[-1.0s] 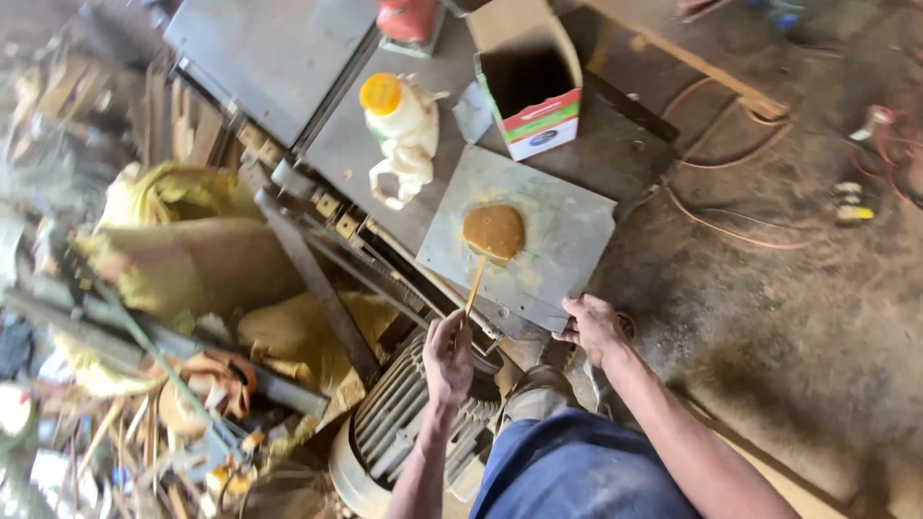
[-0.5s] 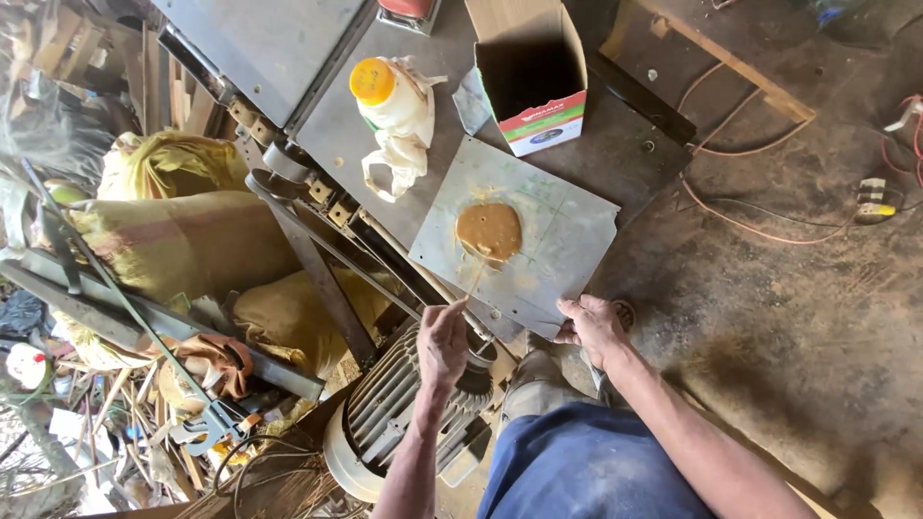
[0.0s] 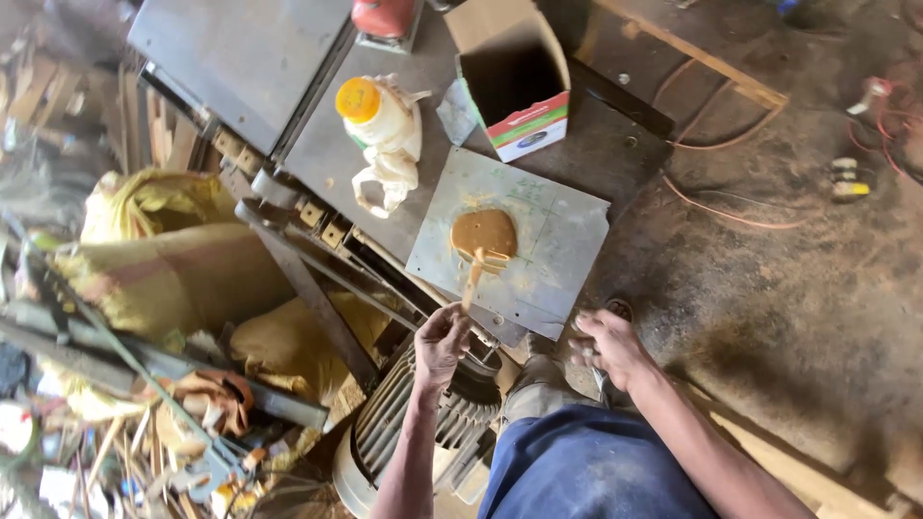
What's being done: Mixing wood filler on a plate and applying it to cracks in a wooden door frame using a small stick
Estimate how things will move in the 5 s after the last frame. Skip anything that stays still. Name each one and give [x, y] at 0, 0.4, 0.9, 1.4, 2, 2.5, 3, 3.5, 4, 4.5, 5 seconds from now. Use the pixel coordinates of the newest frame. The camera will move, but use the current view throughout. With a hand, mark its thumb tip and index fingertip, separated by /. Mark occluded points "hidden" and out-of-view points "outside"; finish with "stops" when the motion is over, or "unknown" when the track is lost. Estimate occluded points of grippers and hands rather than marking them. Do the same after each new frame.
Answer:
small wooden stick: [472, 280] [566, 367] [721, 510] outside outside outside outside outside outside outside outside
left hand: [469, 322]/[465, 309] [444, 309]/[443, 289] [675, 507]/[700, 495] outside outside outside outside outside outside outside outside
right hand: [577, 317]/[579, 314] [624, 478]/[599, 457] outside outside outside outside outside outside outside outside outside

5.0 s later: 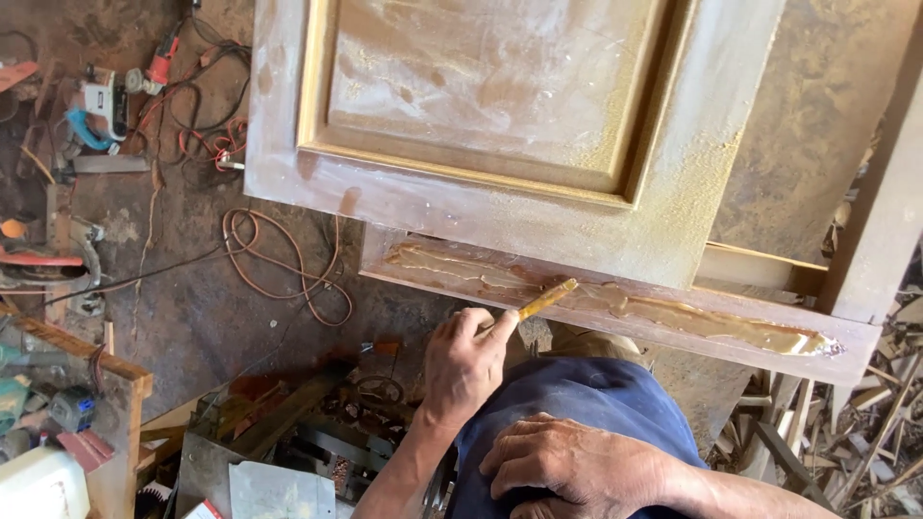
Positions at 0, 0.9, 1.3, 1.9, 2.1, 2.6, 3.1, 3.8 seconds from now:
small wooden stick: [542, 303] [431, 299] [482, 311] [482, 299] [381, 311] outside [323, 517] hidden
left hand: [505, 329]/[512, 311] [420, 333]/[417, 315] [468, 348]/[461, 325] [459, 335]/[460, 317] [378, 345]/[370, 336] outside outside [237, 269]/[217, 242]
right hand: [507, 516]/[496, 499] outside/[484, 511] outside outside/[479, 516] outside/[479, 512] [500, 468]/[496, 468] [475, 470]/[475, 468] [645, 115]/[632, 103]

